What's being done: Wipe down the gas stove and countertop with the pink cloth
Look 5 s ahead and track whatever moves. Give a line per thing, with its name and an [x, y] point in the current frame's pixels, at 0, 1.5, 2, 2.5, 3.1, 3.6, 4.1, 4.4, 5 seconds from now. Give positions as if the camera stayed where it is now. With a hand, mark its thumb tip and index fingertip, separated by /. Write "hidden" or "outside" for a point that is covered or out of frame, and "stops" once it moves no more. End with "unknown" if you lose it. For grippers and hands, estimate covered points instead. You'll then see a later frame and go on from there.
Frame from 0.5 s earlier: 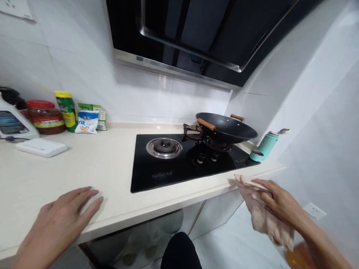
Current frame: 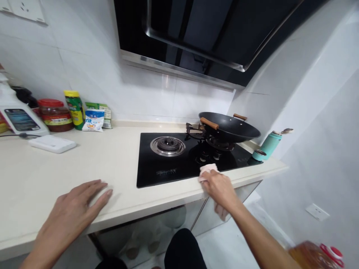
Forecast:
pink cloth: [211, 179] [120, 202] [124, 202] [128, 202] [168, 195] [10, 243] outside outside [195, 194]
left hand: [105, 194]/[106, 187] [119, 204]/[117, 192] unknown
right hand: [205, 179]/[203, 178] [69, 151]/[79, 158] unknown

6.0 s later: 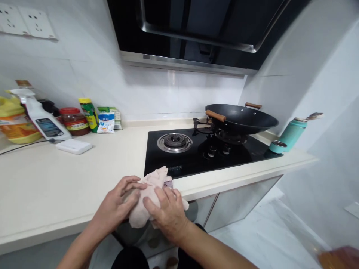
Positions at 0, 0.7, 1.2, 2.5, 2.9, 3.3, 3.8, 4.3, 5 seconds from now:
pink cloth: [151, 196] [253, 173] [231, 174] [221, 166] [190, 157] [191, 136] [158, 134] [150, 159] [225, 195]
left hand: [139, 191]/[141, 182] [133, 188]/[133, 185] [134, 189]/[134, 185] [134, 190]/[134, 186] [131, 193]/[133, 187] [131, 194]/[133, 188] [127, 191]/[130, 186] [127, 193]/[129, 190] [129, 191]/[131, 190]
right hand: [151, 212]/[143, 200] [257, 183]/[255, 170] [242, 186]/[230, 174] [221, 171]/[218, 166] [189, 153]/[189, 152] [184, 132]/[188, 132] [148, 134]/[155, 131] [140, 165]/[147, 158] [212, 178]/[212, 180]

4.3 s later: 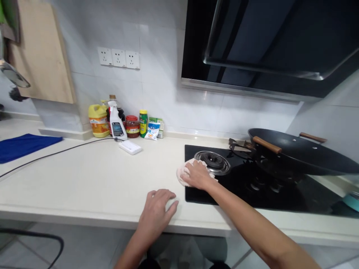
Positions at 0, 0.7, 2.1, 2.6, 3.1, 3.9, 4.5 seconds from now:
pink cloth: [191, 172] [284, 245] [191, 186] [226, 195] [233, 170] [213, 205] [286, 213]
left hand: [174, 202]/[176, 199] [177, 201]/[177, 199] [168, 191]/[167, 184] [171, 193]/[171, 189] [175, 196]/[174, 193] [176, 195]/[174, 193] [176, 194]/[173, 193]
right hand: [182, 176]/[187, 169] [267, 217]/[262, 218] [182, 194]/[180, 183] [224, 189]/[219, 185] [231, 163]/[232, 162] [209, 209]/[207, 198] [284, 209]/[278, 201]

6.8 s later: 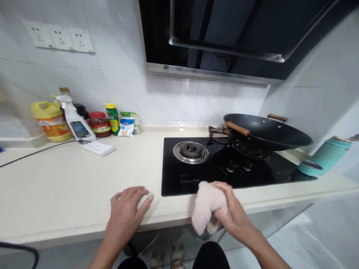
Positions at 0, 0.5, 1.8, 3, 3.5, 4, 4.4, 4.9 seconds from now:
pink cloth: [208, 206] [200, 184] [160, 209] [153, 147] [143, 142] [134, 160] [112, 197] [79, 171]
left hand: [150, 196]/[149, 194] [148, 196]/[147, 191] [175, 232]/[173, 210] [166, 142]/[162, 140] [155, 139]/[150, 136] [148, 157]/[145, 152] [128, 195]/[128, 180] [98, 164]/[97, 158]
right hand: [218, 206]/[213, 185] [196, 192]/[195, 180] [206, 191]/[202, 185] [168, 176]/[168, 182] [170, 178]/[170, 184] [171, 174]/[170, 180] [168, 180]/[168, 187] [168, 186]/[168, 191]

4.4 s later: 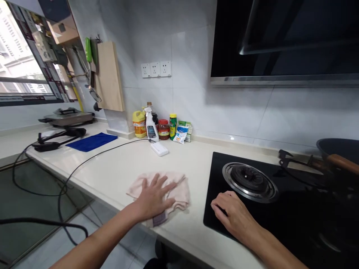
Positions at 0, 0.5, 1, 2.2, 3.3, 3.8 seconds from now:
pink cloth: [163, 194] [147, 161] [128, 163] [209, 243] [207, 246] [251, 265]
left hand: [174, 199]/[176, 183] [158, 159]/[158, 154] [143, 159]/[140, 153] outside/[227, 237] outside/[227, 257] outside
right hand: [215, 204]/[214, 212] [214, 210]/[213, 217] [214, 209]/[213, 214] [223, 192]/[222, 197] [227, 188]/[225, 193] [248, 177]/[245, 180]

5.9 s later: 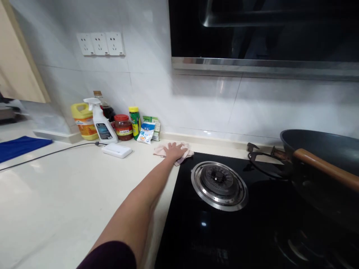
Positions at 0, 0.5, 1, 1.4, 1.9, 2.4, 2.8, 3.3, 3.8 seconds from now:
pink cloth: [174, 152] [158, 157] [136, 192] outside [188, 264] outside [236, 242] [245, 192] [214, 159]
left hand: [185, 152]/[181, 145] [169, 153]/[166, 148] [152, 189]/[153, 177] outside/[151, 250] outside/[216, 251] outside/[205, 226] [180, 245]/[188, 202] [178, 230]/[184, 195] [174, 211]/[176, 181]

